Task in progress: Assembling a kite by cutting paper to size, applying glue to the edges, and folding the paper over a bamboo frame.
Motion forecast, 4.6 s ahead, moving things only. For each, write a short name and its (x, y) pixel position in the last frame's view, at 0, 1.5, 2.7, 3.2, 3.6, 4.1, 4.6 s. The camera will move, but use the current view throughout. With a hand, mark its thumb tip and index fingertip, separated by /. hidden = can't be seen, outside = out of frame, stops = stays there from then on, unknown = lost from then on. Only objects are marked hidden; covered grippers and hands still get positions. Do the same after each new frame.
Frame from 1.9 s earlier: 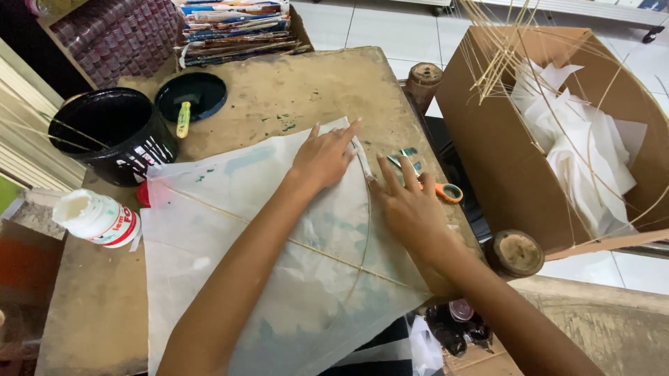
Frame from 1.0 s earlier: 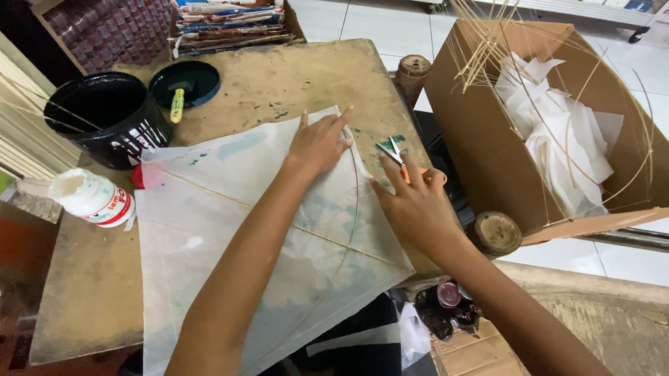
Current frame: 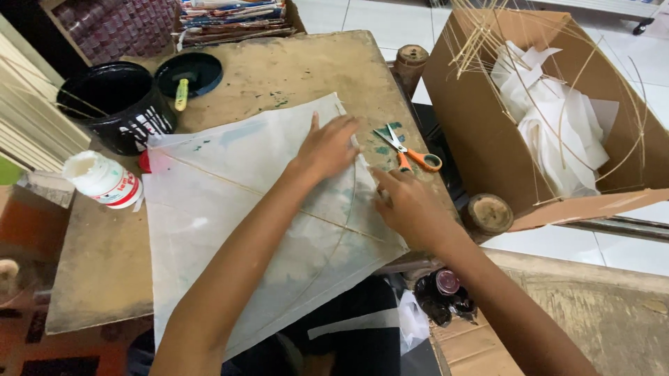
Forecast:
left hand: (360, 147)/(363, 123) (364, 177)/(359, 170) (361, 185)/(363, 164) (359, 185)/(367, 169) (355, 183)/(360, 166) (274, 130)/(275, 116) (84, 173)/(82, 146)
right hand: (380, 204)/(369, 177) (382, 206)/(378, 182) (395, 195)/(391, 167) (387, 201)/(382, 168) (382, 213)/(381, 180) (322, 158)/(313, 125) (147, 179)/(125, 153)

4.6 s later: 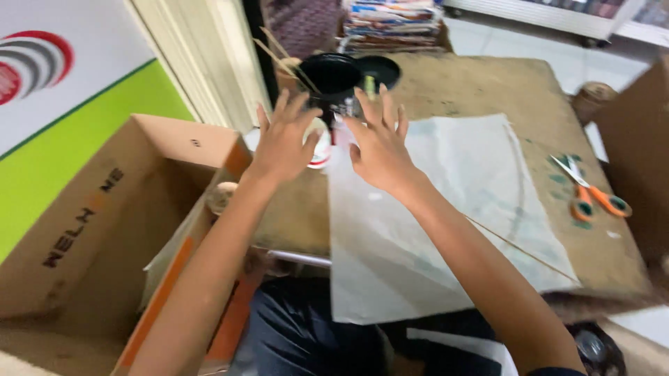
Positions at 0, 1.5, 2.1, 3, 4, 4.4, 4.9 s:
white paper kite with bamboo frame: (444, 219) (444, 219) (444, 219) (444, 219) (423, 203) (420, 204) (423, 211)
left hand: (318, 133)/(321, 113) (319, 159)/(323, 125) (318, 157)/(323, 122) (323, 132)/(298, 94) (530, 214)/(539, 198) (531, 215)/(536, 205) (529, 216)/(539, 199)
right hand: (355, 150)/(347, 126) (354, 158)/(339, 151) (357, 160)/(336, 156) (417, 161)/(411, 133) (570, 266)/(550, 232) (571, 276)/(552, 241) (602, 298)/(586, 276)

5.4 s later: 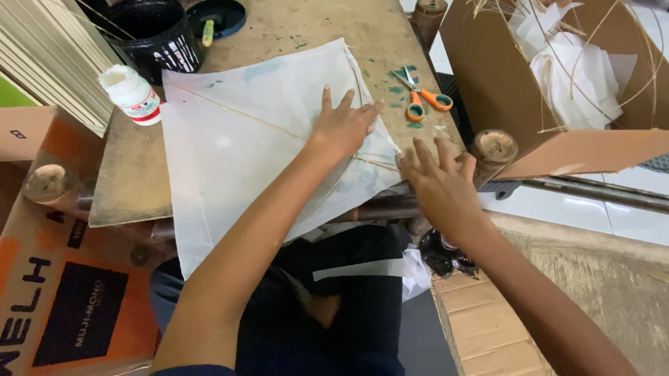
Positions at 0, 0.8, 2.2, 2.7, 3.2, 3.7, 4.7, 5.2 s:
white paper kite with bamboo frame: (272, 144) (267, 139) (300, 114) (324, 90) (328, 83) (325, 68) (318, 64) (336, 71)
left hand: (370, 127)/(379, 107) (385, 142)/(390, 130) (364, 140)/(393, 105) (352, 134)/(387, 110) (332, 123)/(376, 102) (316, 108)/(350, 105) (267, 111)/(278, 102) (270, 106)/(280, 93)
right hand: (418, 181)/(405, 163) (428, 184)/(405, 164) (413, 137)/(404, 113) (408, 117)/(409, 90) (424, 113)/(429, 70) (391, 140)/(380, 111) (360, 120)/(350, 96) (367, 119)/(354, 97)

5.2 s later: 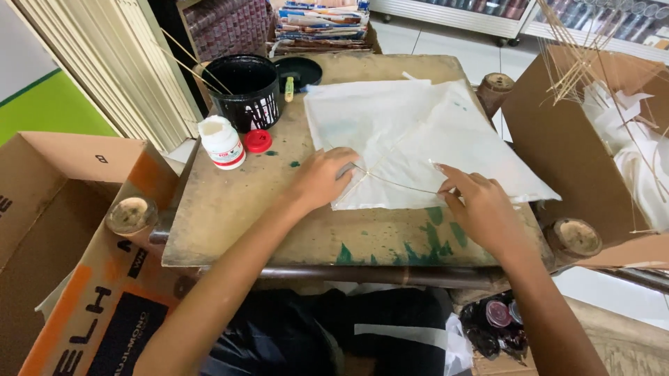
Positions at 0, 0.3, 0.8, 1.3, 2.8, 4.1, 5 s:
white paper kite with bamboo frame: (414, 142) (425, 144) (408, 130) (408, 130) (404, 129) (404, 130) (409, 127)
left hand: (349, 170)/(360, 159) (330, 163)/(343, 152) (316, 171)/(326, 158) (310, 158)/(322, 153) (316, 157)/(323, 157) (306, 154)/(317, 152) (322, 155)/(329, 153)
right hand: (447, 196)/(437, 174) (431, 196)/(425, 171) (407, 180)/(397, 162) (353, 177)/(347, 162) (337, 169)/(331, 147) (349, 163)/(343, 152) (346, 167)/(343, 147)

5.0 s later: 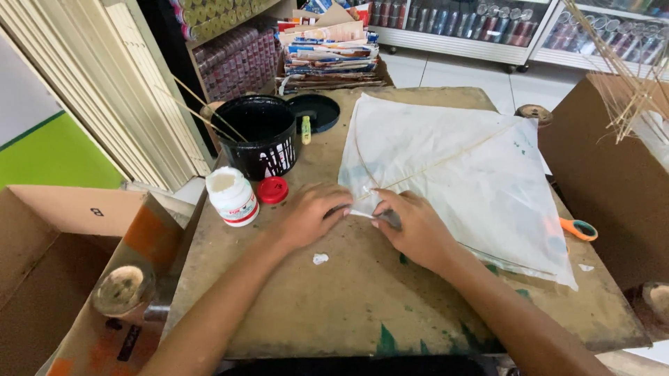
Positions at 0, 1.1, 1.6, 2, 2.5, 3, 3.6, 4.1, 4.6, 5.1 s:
left hand: (348, 209)/(356, 206) (359, 210)/(358, 213) (358, 207)/(363, 207) (357, 209)/(363, 206) (377, 215)/(372, 212) (371, 211)/(369, 207) (375, 216)/(378, 207) (402, 228)/(402, 215) (436, 238)/(436, 236) (446, 233)/(438, 235)
right hand: (376, 222)/(373, 199) (400, 231)/(383, 198) (410, 220)/(393, 195) (415, 229)/(399, 201) (417, 224)/(401, 201) (424, 224)/(407, 200) (441, 236)/(425, 206) (462, 260)/(459, 217) (478, 266)/(471, 230) (485, 264)/(477, 232)

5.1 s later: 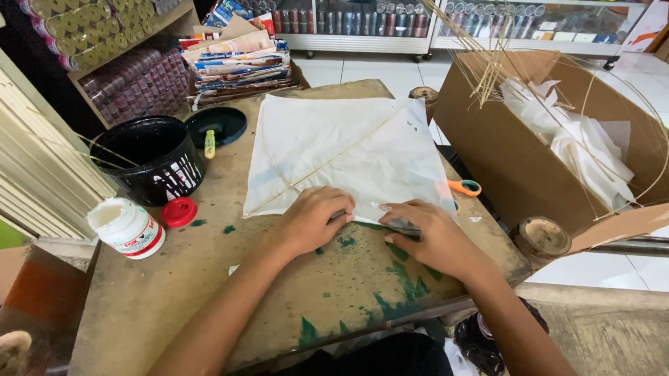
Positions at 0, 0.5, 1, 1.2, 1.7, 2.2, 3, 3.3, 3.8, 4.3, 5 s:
white paper kite with bamboo frame: (345, 157) (346, 157) (346, 157) (346, 158) (351, 160) (350, 158) (353, 159) (352, 158) (355, 158) (355, 159) (356, 164)
left hand: (353, 216)/(347, 219) (349, 214)/(353, 208) (344, 212)/(354, 202) (352, 210)/(357, 199) (406, 224)/(402, 224) (400, 223)/(395, 225) (404, 222)/(397, 224) (402, 220)/(398, 220) (426, 225)/(418, 200) (426, 227)/(403, 169) (293, 218)/(281, 181)
right hand: (390, 236)/(377, 209) (399, 228)/(392, 197) (411, 223)/(407, 208) (420, 217)/(418, 205) (434, 241)/(432, 215) (439, 232)/(433, 215) (438, 228)/(437, 215) (444, 229)/(443, 208) (445, 226)/(448, 195) (443, 227)/(449, 190) (413, 242)/(408, 207)

